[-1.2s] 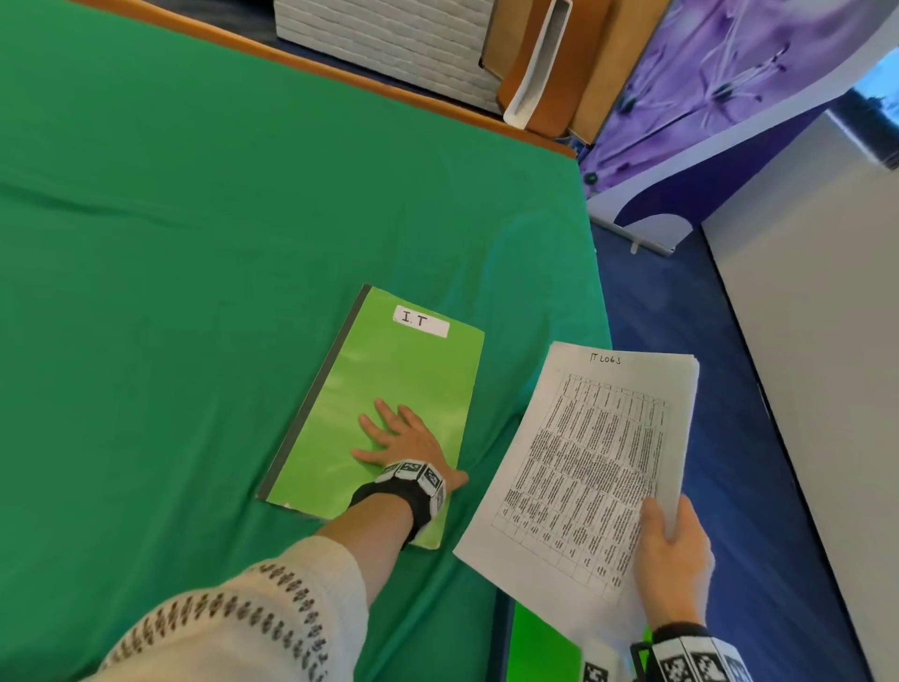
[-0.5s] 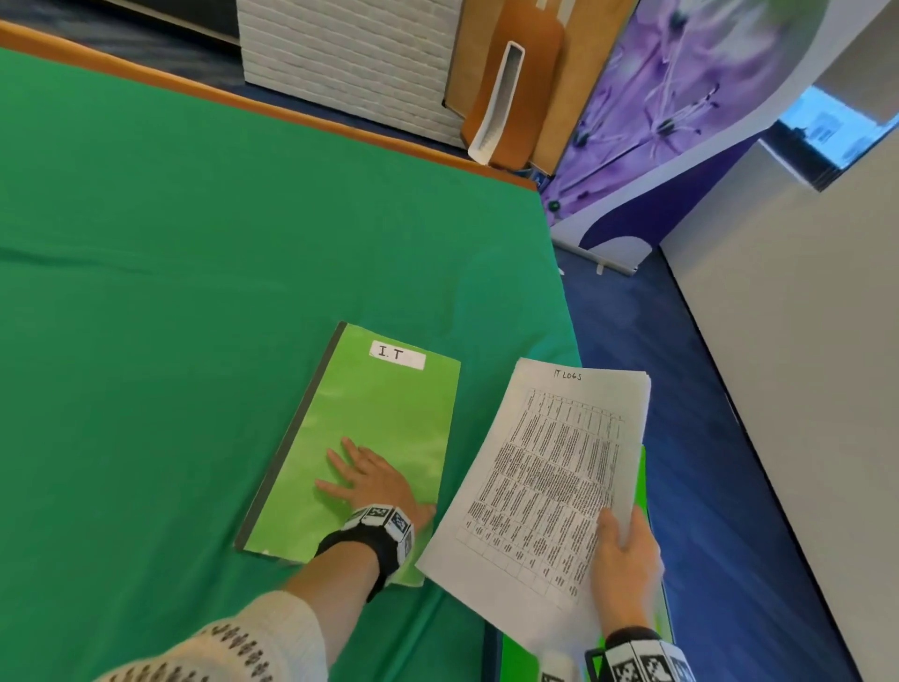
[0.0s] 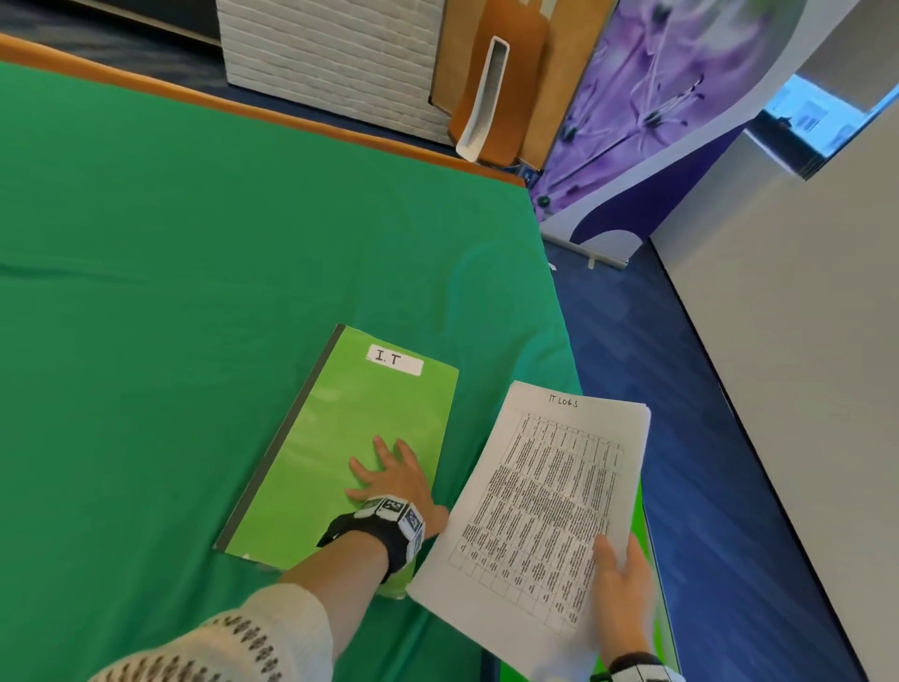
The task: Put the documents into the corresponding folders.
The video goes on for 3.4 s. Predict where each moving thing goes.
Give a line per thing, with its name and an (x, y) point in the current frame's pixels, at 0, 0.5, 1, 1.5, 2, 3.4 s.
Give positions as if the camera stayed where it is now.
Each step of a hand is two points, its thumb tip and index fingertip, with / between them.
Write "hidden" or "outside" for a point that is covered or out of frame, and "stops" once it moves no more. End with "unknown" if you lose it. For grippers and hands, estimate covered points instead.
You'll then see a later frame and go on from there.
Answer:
light green folder labeled IT: (347, 451) (354, 459) (238, 466) (350, 443) (361, 424) (578, 571)
printed IT logs document: (541, 518) (529, 489) (361, 441) hidden hidden hidden
left hand: (440, 504)/(399, 438) (344, 408)/(349, 392) (242, 356)/(253, 356) (285, 461)/(249, 453) (299, 425)/(269, 448) (478, 508)/(466, 519)
right hand: (602, 538)/(598, 522) (572, 507)/(571, 494) (408, 443)/(410, 438) (451, 436)/(433, 472) (428, 440)/(425, 415) (578, 553)/(577, 534)

